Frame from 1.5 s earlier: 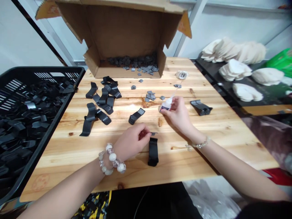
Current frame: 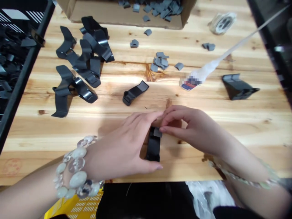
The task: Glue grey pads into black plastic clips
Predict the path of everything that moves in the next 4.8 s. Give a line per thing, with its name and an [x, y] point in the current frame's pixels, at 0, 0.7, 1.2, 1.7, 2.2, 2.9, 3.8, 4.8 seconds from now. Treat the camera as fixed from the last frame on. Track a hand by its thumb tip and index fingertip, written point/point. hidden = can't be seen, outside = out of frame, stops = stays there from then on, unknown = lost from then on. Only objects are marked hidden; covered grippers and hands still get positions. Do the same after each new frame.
left hand: [163, 166]/[164, 116] [158, 160]/[167, 122] [158, 160]/[168, 123] [156, 159]/[165, 124] [157, 159]/[166, 124] [158, 158]/[166, 124] [158, 159]/[167, 127] [154, 140]/[153, 98]
right hand: [160, 128]/[163, 131] [160, 128]/[157, 131] [158, 128]/[156, 130] [159, 129]/[159, 129] [156, 129]/[166, 127] [156, 128]/[167, 127] [156, 129]/[166, 127] [167, 114]/[167, 114]

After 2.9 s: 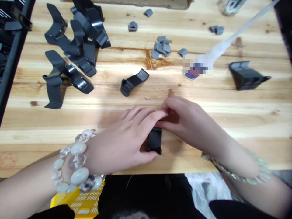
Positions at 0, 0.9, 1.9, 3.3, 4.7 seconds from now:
black plastic clip: [155, 139] [155, 139] [154, 134] [273, 67] hidden
black plastic clip: [134, 82] [134, 82] [134, 82] [250, 119] [229, 165]
left hand: [158, 150]/[167, 116] [158, 152]/[168, 118] [154, 131]/[153, 86] [240, 132]/[254, 130] outside/[287, 214]
right hand: [156, 120]/[168, 119] [156, 120]/[167, 118] [169, 104]/[168, 105] [261, 79]/[263, 72] [246, 188]/[216, 152]

